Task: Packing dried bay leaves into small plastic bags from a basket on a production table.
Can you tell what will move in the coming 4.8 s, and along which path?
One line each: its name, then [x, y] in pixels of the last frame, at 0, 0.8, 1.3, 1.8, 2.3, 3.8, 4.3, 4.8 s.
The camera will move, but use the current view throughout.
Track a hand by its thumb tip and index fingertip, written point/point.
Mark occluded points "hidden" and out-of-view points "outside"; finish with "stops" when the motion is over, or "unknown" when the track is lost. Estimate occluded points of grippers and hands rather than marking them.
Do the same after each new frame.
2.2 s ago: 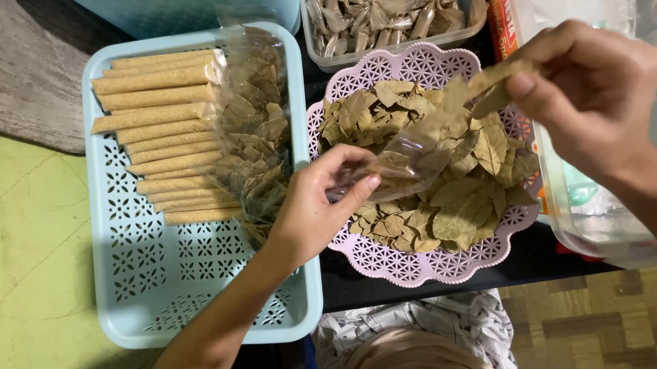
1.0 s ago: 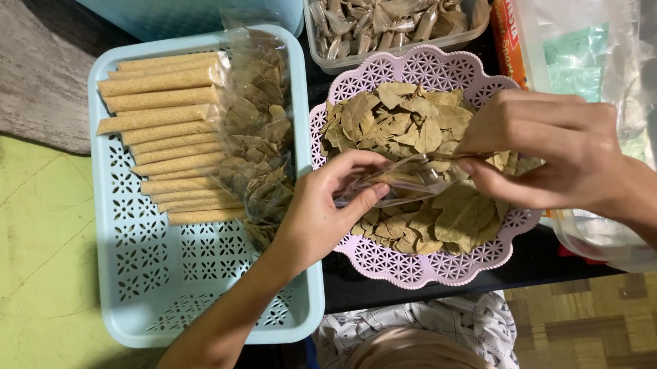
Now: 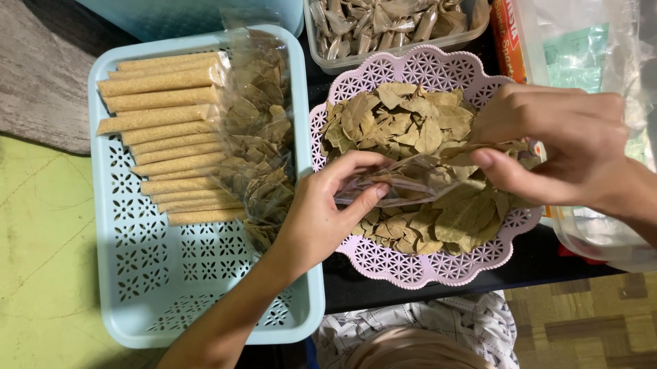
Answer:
small clear plastic bag: [396, 182] [400, 181] [397, 184] [396, 184] [396, 181] [392, 155] stops
dried bay leaf: [452, 156] [433, 153] [413, 173] [402, 178] hidden hidden hidden hidden
left hand: [379, 195]/[386, 170] [383, 193]/[387, 174] [385, 197]/[391, 172] [384, 188]/[389, 168] [395, 200]/[395, 166] [376, 183]/[370, 153] stops
right hand: [477, 150]/[480, 156] [464, 136]/[460, 132] [442, 166]/[434, 157] [450, 150]/[425, 142] [439, 168]/[419, 145] [442, 152]/[427, 143] [446, 157]/[421, 123] [471, 216]/[454, 190]

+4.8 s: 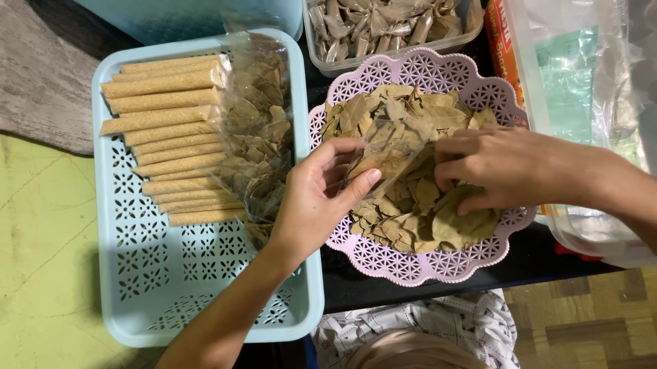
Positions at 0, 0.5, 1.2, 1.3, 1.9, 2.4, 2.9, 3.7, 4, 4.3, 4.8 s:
small clear plastic bag: [390, 154] [389, 155] [395, 158] [396, 158] [391, 160] [391, 164] [394, 160] [399, 170] [397, 172] stops
large dried bay leaf: [461, 215] [442, 130] [456, 89] [471, 75] [457, 99] [425, 127] [446, 105] [425, 141] [419, 146] [409, 150] [402, 149]
left hand: [373, 179]/[365, 149] [374, 179]/[366, 151] [378, 183]/[374, 156] [378, 186]/[376, 157] [379, 184]/[377, 161] [381, 188]/[381, 164] [380, 186]/[378, 164] [381, 189]/[384, 178] [382, 193]/[384, 173] [384, 192]/[384, 174] [382, 186]/[382, 185]
right hand: [467, 214]/[451, 190] [451, 151]/[429, 124] [477, 88]/[480, 67] [490, 70]/[500, 50] [476, 100]/[500, 88] [456, 125]/[442, 119] [482, 100]/[482, 75] [462, 125]/[467, 129] [461, 130]/[464, 142] [437, 146]/[429, 143] [438, 145]/[422, 133]

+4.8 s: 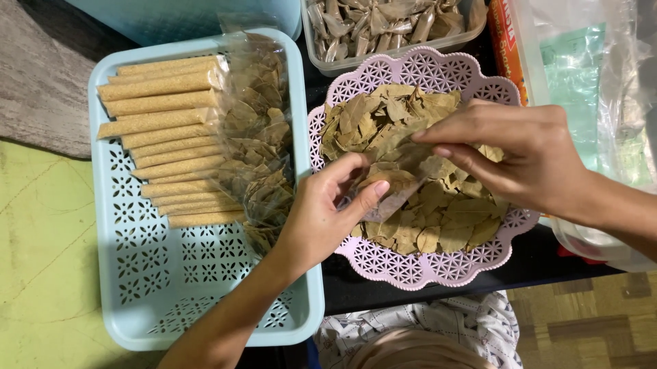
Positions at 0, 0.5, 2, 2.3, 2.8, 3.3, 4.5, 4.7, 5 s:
small clear plastic bag: [392, 178] [389, 180] [388, 188] [388, 189] [396, 194] [393, 191] stops
large dried bay leaf: [400, 157] [397, 157] [396, 171] [399, 171] [420, 174] [407, 165] [410, 150] [413, 152] [404, 169]
left hand: [381, 191]/[381, 189] [379, 187]/[380, 167] [383, 193]/[384, 171] [384, 194]/[387, 171] [388, 203]/[390, 175] [389, 201]/[390, 170] stops
right hand: [438, 150]/[422, 138] [434, 178]/[428, 141] [441, 176]/[413, 159] [442, 169]/[420, 149] [459, 157]/[447, 147] [439, 150]/[437, 140] [453, 138]/[450, 135] [456, 133]/[453, 130] [436, 153]/[431, 151]

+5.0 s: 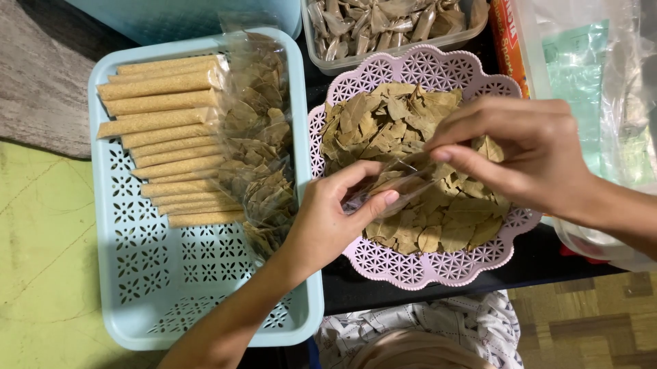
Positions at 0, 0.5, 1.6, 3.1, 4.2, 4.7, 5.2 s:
small clear plastic bag: [394, 189] [392, 196] [396, 186] [268, 259] hidden hidden hidden
large dried bay leaf: [404, 168] [392, 182] [400, 183] hidden hidden hidden hidden
left hand: [392, 200]/[392, 173] [394, 204]/[397, 168] [380, 184]/[379, 161] [271, 266]/[258, 256] [379, 228]/[375, 185] [398, 209]/[405, 170] [420, 222]/[417, 192]
right hand: [436, 153]/[431, 150] [424, 190]/[405, 159] [434, 156]/[426, 130] [411, 187]/[393, 174] [445, 178]/[447, 166] [547, 38]/outside outside

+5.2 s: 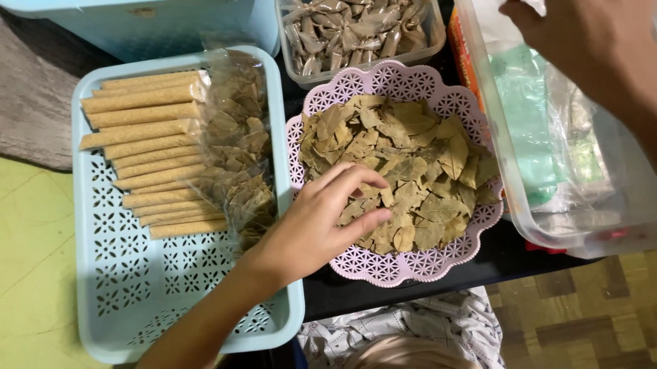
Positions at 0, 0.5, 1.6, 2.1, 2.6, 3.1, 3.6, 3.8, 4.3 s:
small clear plastic bag: hidden [353, 170] [343, 181] [341, 167] [341, 170] [342, 169] [335, 165] stops
handful of dried bay leaves: hidden hidden [421, 180] [425, 177] [425, 173] [421, 167] [419, 132] [415, 147] [416, 157]
left hand: [387, 216]/[385, 191] [354, 189]/[362, 176] [348, 184]/[346, 184] [337, 177]/[338, 169] [336, 177]/[340, 170] [335, 179]/[339, 169] [332, 173]/[336, 166] stops
right hand: [509, 9]/outside [394, 205]/[373, 193] [409, 257]/[344, 192] [403, 220]/[354, 185] [410, 186]/[359, 169] [394, 163]/[371, 140] [407, 139]/[402, 98] [408, 157]/[392, 123] [406, 148]/[394, 116]

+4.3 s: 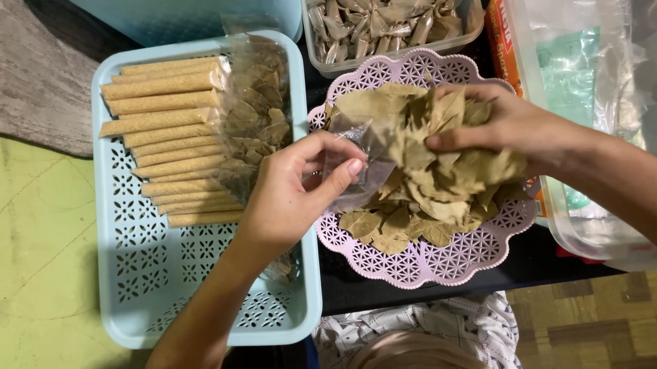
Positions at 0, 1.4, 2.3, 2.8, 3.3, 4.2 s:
small clear plastic bag: [361, 164] [386, 170] [391, 178] [394, 178] [388, 181] [389, 172]
handful of dried bay leaves: [452, 156] [456, 185] stops
tan dried bay leaf: hidden [445, 107] [443, 138] [415, 170] [388, 174] [374, 176]
left hand: [356, 170]/[362, 164] [377, 191]/[377, 181] [381, 199]/[386, 181] [388, 198]/[389, 182] [383, 188]/[387, 176] [376, 179]/[382, 166]
right hand: [437, 144]/[423, 108] [467, 115]/[470, 98] [464, 147]/[469, 93] [440, 156]/[442, 143] [451, 146]/[427, 148] [433, 165]/[416, 145]

